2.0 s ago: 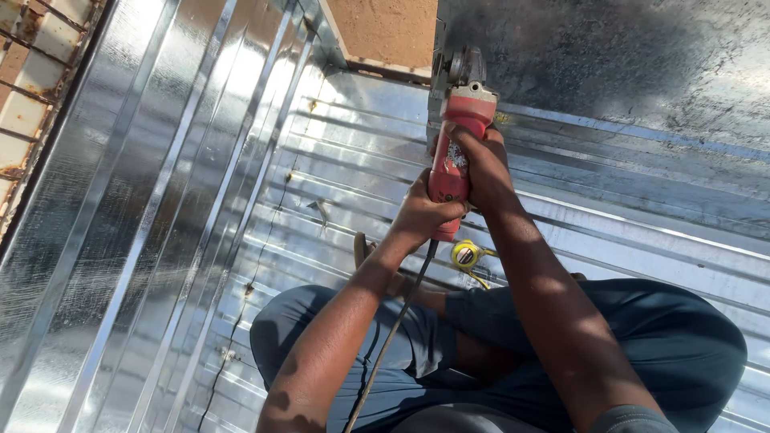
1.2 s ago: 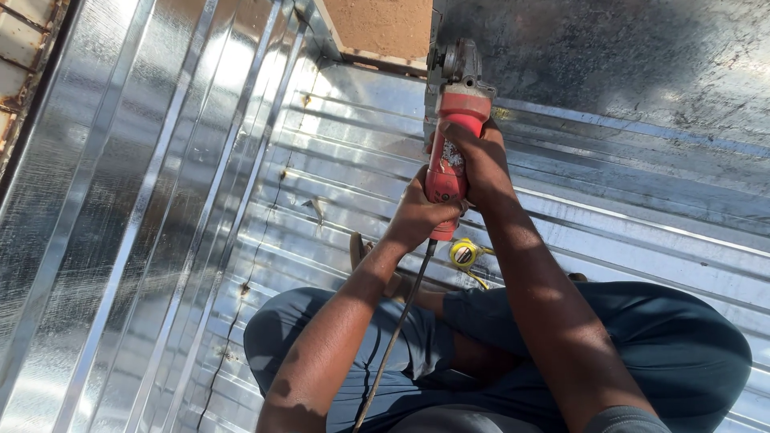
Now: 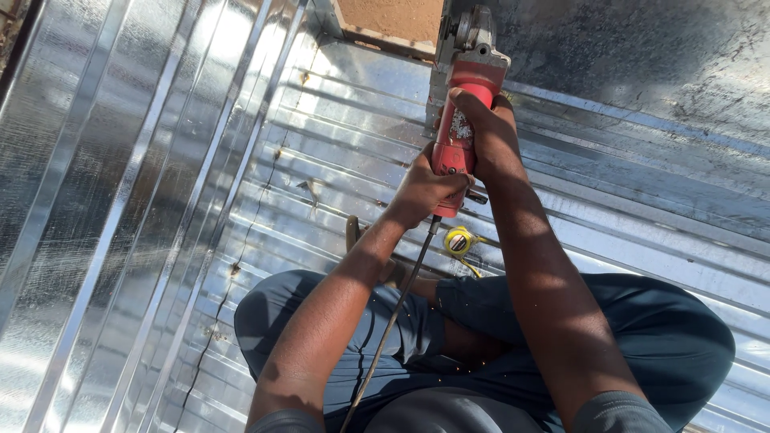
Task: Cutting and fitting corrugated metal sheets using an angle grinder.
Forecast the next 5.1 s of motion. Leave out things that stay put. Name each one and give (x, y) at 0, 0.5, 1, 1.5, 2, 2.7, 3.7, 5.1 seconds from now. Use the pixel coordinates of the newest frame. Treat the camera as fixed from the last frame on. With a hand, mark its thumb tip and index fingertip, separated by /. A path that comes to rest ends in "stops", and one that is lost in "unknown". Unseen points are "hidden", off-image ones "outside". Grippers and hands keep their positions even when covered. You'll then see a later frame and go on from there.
red angle grinder: (464, 112) (459, 121) (465, 104) (467, 100) (466, 99) (466, 98) (462, 107) (481, 170)
left hand: (468, 179)/(460, 149) (464, 189)/(455, 159) (466, 170)/(459, 144) (470, 166)/(462, 140) (467, 164)/(463, 139) (466, 162)/(460, 138) (465, 173)/(461, 145) outside/(465, 10)
right hand: (458, 93)/(454, 95) (452, 109)/(457, 103) (458, 86)/(456, 85) (460, 80)/(457, 82) (460, 78)/(462, 81) (458, 75)/(456, 81) (452, 87)/(455, 84) (501, 173)/(468, 152)

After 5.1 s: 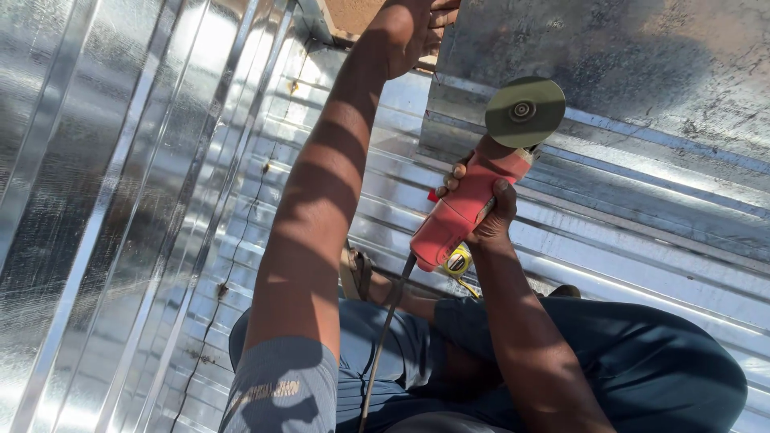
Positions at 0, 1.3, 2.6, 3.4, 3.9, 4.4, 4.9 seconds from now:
red angle grinder: (481, 179) (468, 178) (439, 188) (420, 168) stops
left hand: outside/(465, 6) (460, 10)/outside (432, 243)/(409, 180) (410, 230)/(387, 163) (398, 224)/(392, 160) (392, 218)/(388, 159) (392, 224)/(391, 158)
right hand: (503, 184)/(468, 159) (482, 180)/(457, 157) (441, 180)/(429, 176) (416, 167)/(412, 161) stops

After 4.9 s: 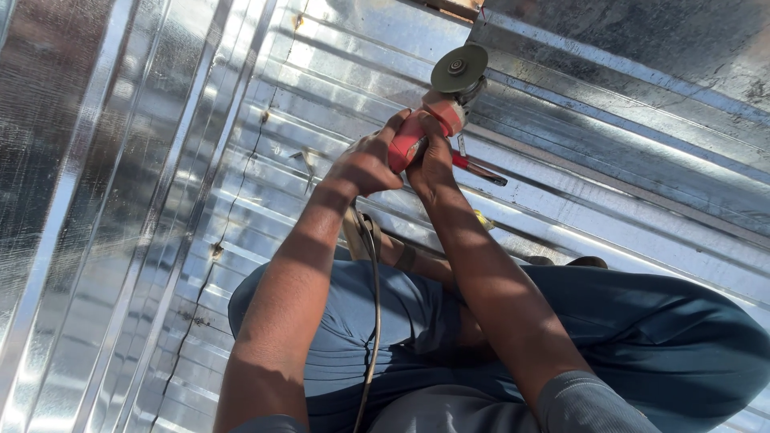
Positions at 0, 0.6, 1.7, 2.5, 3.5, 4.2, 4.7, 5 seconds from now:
red angle grinder: (432, 117) (461, 146) (457, 121) (456, 118) (456, 118) (456, 115) stops
left hand: (400, 181)/(402, 109) (463, 215)/(442, 144) (473, 183)/(476, 160) (470, 176)/(475, 158) (468, 169)/(476, 160) (466, 164)/(475, 158) stops
right hand: (425, 116)/(419, 112) (460, 138)/(451, 131) (437, 133)/(467, 109) (433, 129)/(467, 106) (433, 125)/(464, 106) stops

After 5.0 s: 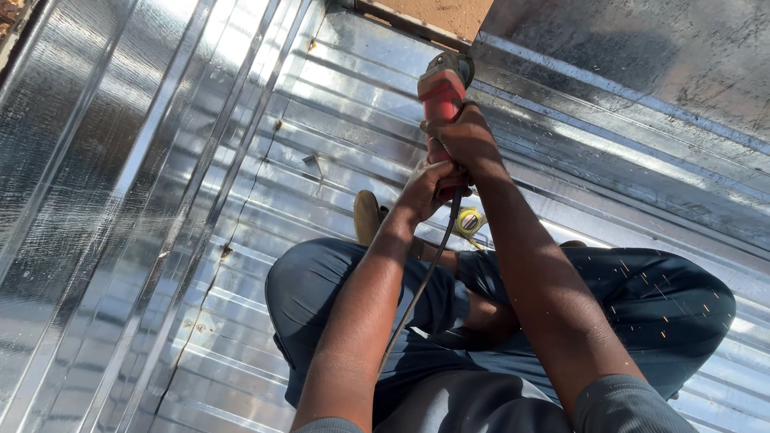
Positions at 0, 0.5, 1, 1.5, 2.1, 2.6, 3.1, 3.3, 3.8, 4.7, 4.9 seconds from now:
red angle grinder: (444, 120) (407, 131) (444, 151) (417, 156) (398, 129) (388, 86) (382, 88) stops
left hand: (454, 162)/(464, 159) (416, 204)/(391, 175) (433, 224)/(408, 184) (419, 210)/(412, 191) (364, 160)/(377, 117) (350, 97)/(367, 63) (346, 92)/(367, 57) (349, 89)/(372, 56) (351, 87)/(373, 52) (347, 87)/(367, 49) (345, 86)/(366, 47)
right hand: (426, 127)/(453, 113) (401, 150)/(395, 139) (432, 153)/(425, 151) (423, 144)/(404, 141) (397, 119)/(365, 119) (394, 80)/(356, 72) (389, 76)/(356, 76) stops

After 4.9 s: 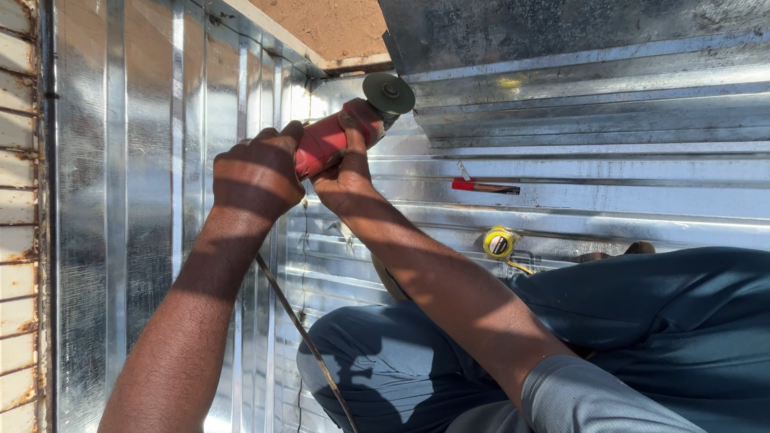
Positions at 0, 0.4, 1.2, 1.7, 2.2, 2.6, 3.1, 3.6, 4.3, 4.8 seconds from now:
red angle grinder: (339, 133) (339, 133) (339, 127) (343, 125) (404, 206) (476, 174) (479, 158) stops
left hand: (291, 170)/(295, 125) (290, 169)/(297, 124) (290, 165)/(296, 123) (292, 161)/(299, 124) (391, 272)/(375, 241) (503, 227)/(488, 213) (506, 219)/(488, 199) (503, 219)/(486, 197) stops
right hand: (346, 117)/(326, 128) (345, 117)/(326, 129) (345, 110)/(327, 124) (349, 108)/(330, 122) (400, 198)/(391, 203) (462, 165)/(464, 162) (470, 153)/(473, 149) (470, 152)/(472, 148) stops

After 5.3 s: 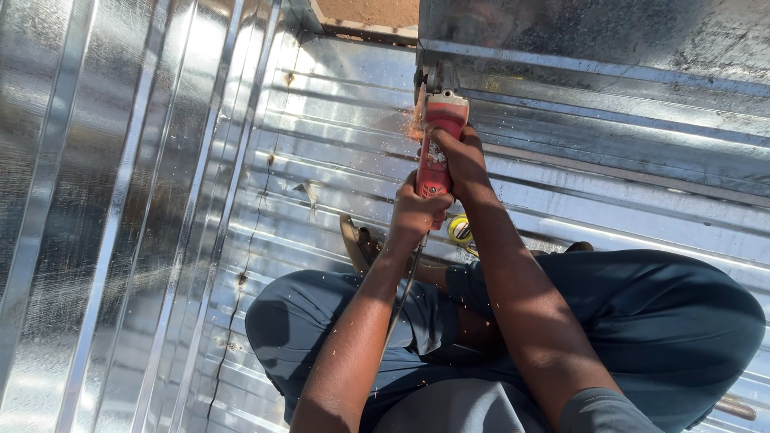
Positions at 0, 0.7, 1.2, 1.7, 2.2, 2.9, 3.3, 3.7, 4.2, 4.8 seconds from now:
red angle grinder: (440, 142) (441, 141) (438, 161) (438, 183) (453, 155) (450, 151) (446, 157) (460, 196) (543, 221) (554, 223)
left hand: (450, 196)/(440, 178) (450, 195)/(440, 178) (451, 215)/(433, 196) (456, 250)/(429, 219) (462, 220)/(445, 189) (460, 215)/(445, 188) (454, 220)/(433, 186) (455, 288)/(441, 228) (423, 180)/(422, 157) (399, 108)/(396, 90)
right hand: (433, 128)/(434, 128) (433, 127)/(436, 125) (429, 152)/(432, 141) (439, 174)/(427, 176) (448, 150)/(441, 149) (443, 143)/(438, 141) (442, 152)/(432, 150) (474, 176)/(444, 174) (572, 197)/(538, 184) (585, 207)/(545, 197)

